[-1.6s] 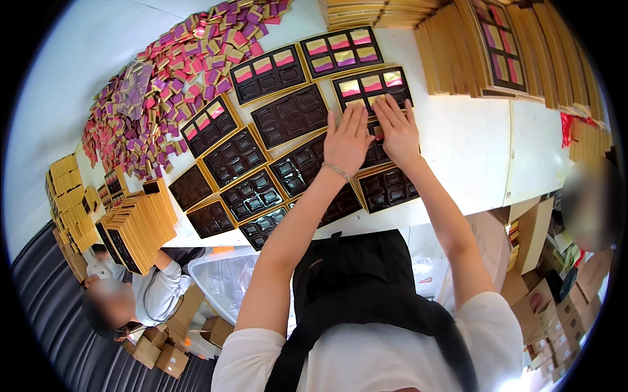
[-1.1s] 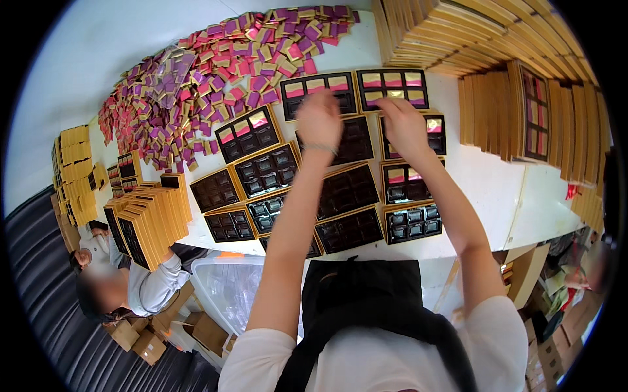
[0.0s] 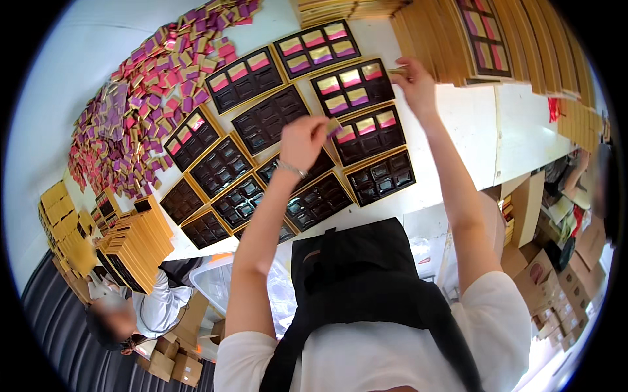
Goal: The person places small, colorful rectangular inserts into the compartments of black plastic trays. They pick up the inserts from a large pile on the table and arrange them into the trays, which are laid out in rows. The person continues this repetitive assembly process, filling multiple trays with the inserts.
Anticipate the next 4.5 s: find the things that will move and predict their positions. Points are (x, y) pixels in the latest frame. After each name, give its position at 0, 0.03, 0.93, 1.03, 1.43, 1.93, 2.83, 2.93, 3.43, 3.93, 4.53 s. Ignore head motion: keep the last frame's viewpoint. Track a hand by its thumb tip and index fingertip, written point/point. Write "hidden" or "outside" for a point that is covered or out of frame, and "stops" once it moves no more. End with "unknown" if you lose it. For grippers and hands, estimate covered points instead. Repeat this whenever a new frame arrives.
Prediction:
purple and gold insert: (397, 72) (394, 75) (379, 91) hidden hidden hidden (381, 94) stops
purple and gold insert: (334, 127) (340, 134) (348, 146) (349, 148) (352, 153) stops
pink and gold insert: hidden hidden hidden hidden hidden hidden (237, 123) (238, 128) (252, 127) stops
pink and gold insert: hidden hidden hidden hidden hidden hidden (292, 104) (287, 107) (270, 114) stops
left hand: (316, 118)/(318, 111) (326, 130)/(328, 124) (366, 187)/(365, 155) (369, 189)/(364, 156) (329, 147)/(321, 122) (240, 62)/(240, 41) (236, 120)/(231, 107) (237, 126)/(234, 111) (260, 131)/(248, 124) (251, 116)/(240, 102) (223, 60)/(210, 54)
right hand: (391, 68)/(392, 59) (387, 74)/(388, 65) (377, 117)/(380, 91) (376, 118)/(379, 90) (346, 82)/(339, 68) (254, 38)/(250, 34) (293, 99)/(289, 88) (290, 105)/(288, 95) (284, 123)/(277, 108) (275, 97)/(269, 85) (240, 50)/(241, 32)

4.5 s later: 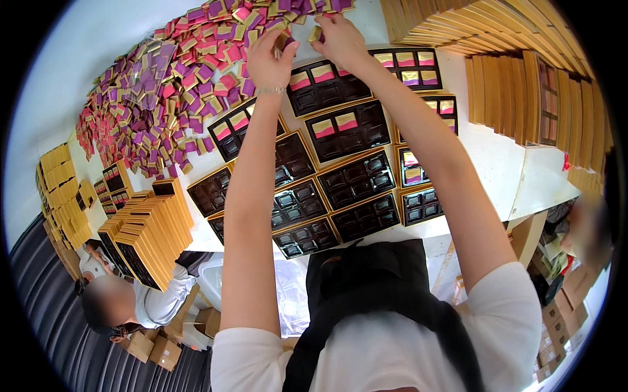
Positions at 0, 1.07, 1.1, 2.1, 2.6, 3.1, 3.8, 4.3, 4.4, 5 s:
purple and gold insert: (282, 41) (332, 150) stops
purple and gold insert: (316, 35) (353, 142) stops
purple and gold insert: hidden hidden hidden hidden (357, 74) (429, 175) stops
purple and gold insert: hidden hidden hidden (329, 21) (407, 95) (448, 173) (454, 184) (443, 164) (442, 166) (439, 160)
purple and gold insert: hidden hidden hidden hidden (397, 90) (446, 174) (449, 181) (413, 216) (408, 218) (413, 211)
left hand: (300, 48)/(285, 37) (325, 137)/(318, 114) (315, 120)/(308, 99) (306, 38)/(303, 31) (360, 80)/(354, 63) (421, 180)/(426, 177) (442, 189)/(443, 172) (404, 220)/(413, 216) (402, 224)/(408, 220) (400, 230)/(408, 215)
right hand: (318, 43)/(323, 24) (352, 119)/(352, 103) (353, 99)/(351, 85) (335, 28)/(333, 19) (410, 94)/(403, 82) (452, 172)/(447, 167) (455, 180)/(452, 172) (446, 165)/(446, 162) (444, 169)/(445, 166) (429, 187)/(440, 165)

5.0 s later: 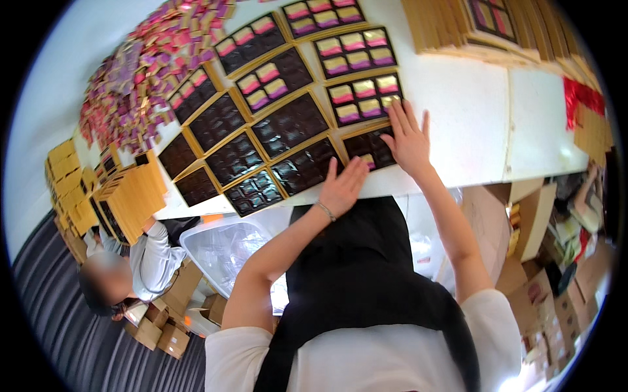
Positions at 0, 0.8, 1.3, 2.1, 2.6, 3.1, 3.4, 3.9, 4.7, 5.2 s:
pink and gold insert: hidden hidden (247, 7) (375, 146) (369, 146) (363, 146) stops
purple and gold insert: hidden outside outside (401, 155) (383, 157) stops
left hand: (357, 185)/(364, 168) (238, 17)/(234, 3) (249, 13)/(246, 3) (379, 143)/(381, 137) (360, 176)/(365, 146) (360, 187)/(365, 148) (235, 39)/(230, 29) (247, 13)/(240, 5) (370, 139)/(374, 127) (374, 181)/(381, 149)
right hand: (384, 134)/(391, 108) (274, 5)/outside (254, 3)/outside (404, 159)/(405, 149) (383, 173)/(387, 154) (372, 178)/(380, 146) (302, 22)/(290, 11) outside (409, 130)/(397, 121) (387, 163)/(395, 136)

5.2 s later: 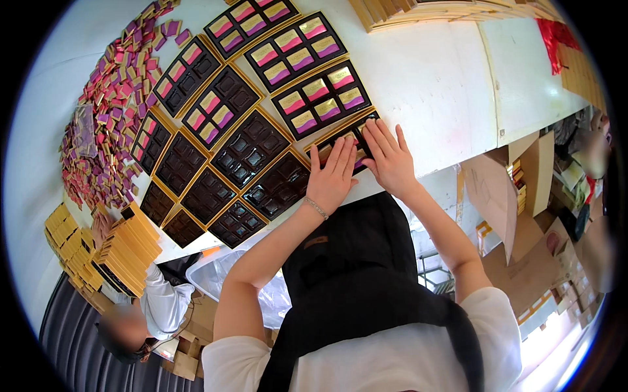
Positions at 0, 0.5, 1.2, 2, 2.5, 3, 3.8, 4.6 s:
purple and gold insert: hidden hidden (182, 41) (381, 145) hidden hidden (368, 148) (368, 148)
pink and gold insert: hidden hidden hidden hidden hidden hidden (167, 59) (170, 75)
purple and gold insert: hidden hidden hidden hidden hidden hidden (178, 24) (205, 65)
left hand: (356, 182)/(354, 148) (359, 174)/(360, 146) (360, 168)/(362, 145) (355, 185)/(357, 155) (349, 167)/(351, 143) (363, 177)/(359, 148) (162, 63)/(158, 53) (169, 79)/(161, 78)
right hand: (365, 161)/(365, 130) (241, 59)/(229, 52) (186, 41)/(181, 35) (392, 145)/(379, 140) (374, 175)/(374, 146) (341, 136)/(331, 109) (186, 30)/(177, 20) (209, 56)/(200, 58)

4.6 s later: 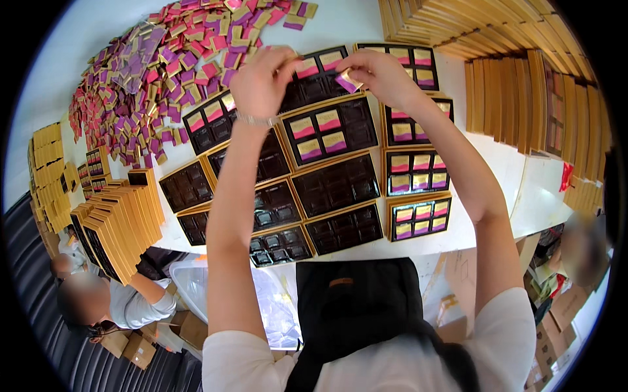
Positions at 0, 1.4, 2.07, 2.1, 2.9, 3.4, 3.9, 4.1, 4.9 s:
pink and gold insert: (297, 62) (352, 111) stops
purple and gold insert: (348, 80) hidden (359, 136) stops
purple and gold insert: hidden hidden (309, 12) (312, 11) (310, 89) stops
purple and gold insert: hidden hidden hidden hidden hidden hidden hidden (338, 56) (338, 81)
left hand: (298, 66)/(289, 58) (344, 157)/(323, 114) (298, 28)/(289, 17) (303, 26)/(293, 14) (293, 101)/(288, 88) (319, 135)/(295, 92) (335, 137)/(322, 89) (333, 136)/(314, 90) (333, 129)/(317, 95)
right hand: (351, 73)/(338, 67) (346, 165)/(354, 118) (317, 22)/(312, 8) (318, 22)/(313, 8) (328, 97)/(313, 87) (324, 131)/(309, 86) (358, 14)/outside (347, 64)/(337, 45) (332, 2)/outside

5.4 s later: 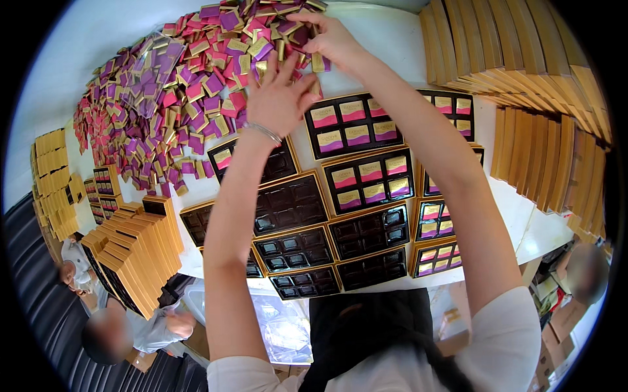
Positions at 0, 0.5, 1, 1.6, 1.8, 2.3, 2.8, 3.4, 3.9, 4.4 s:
pink and gold insert: hidden hidden hidden (343, 200) (347, 231) stops
pink and gold insert: hidden hidden hidden (376, 228) (365, 234) (367, 219) (370, 226) stops
purple and gold insert: hidden hidden hidden hidden hidden hidden hidden (321, 64) (402, 235) hidden
left hand: (311, 93)/(311, 72) (278, 63)/(277, 50) (289, 44)/(285, 32) (332, 194)/(329, 185) (340, 230)/(336, 220) (363, 248)/(356, 220) (321, 176)/(323, 155) (295, 64)/(290, 49) (386, 224)/(396, 215) (383, 242)/(395, 216)
right hand: (310, 43)/(294, 19) (316, 57)/(311, 47) (315, 76)/(308, 66) (377, 224)/(376, 217) (373, 233)/(372, 221) (363, 255)/(372, 215) (373, 164)/(373, 143) (315, 57)/(315, 50) (405, 239)/(403, 231) (387, 263)/(396, 232)

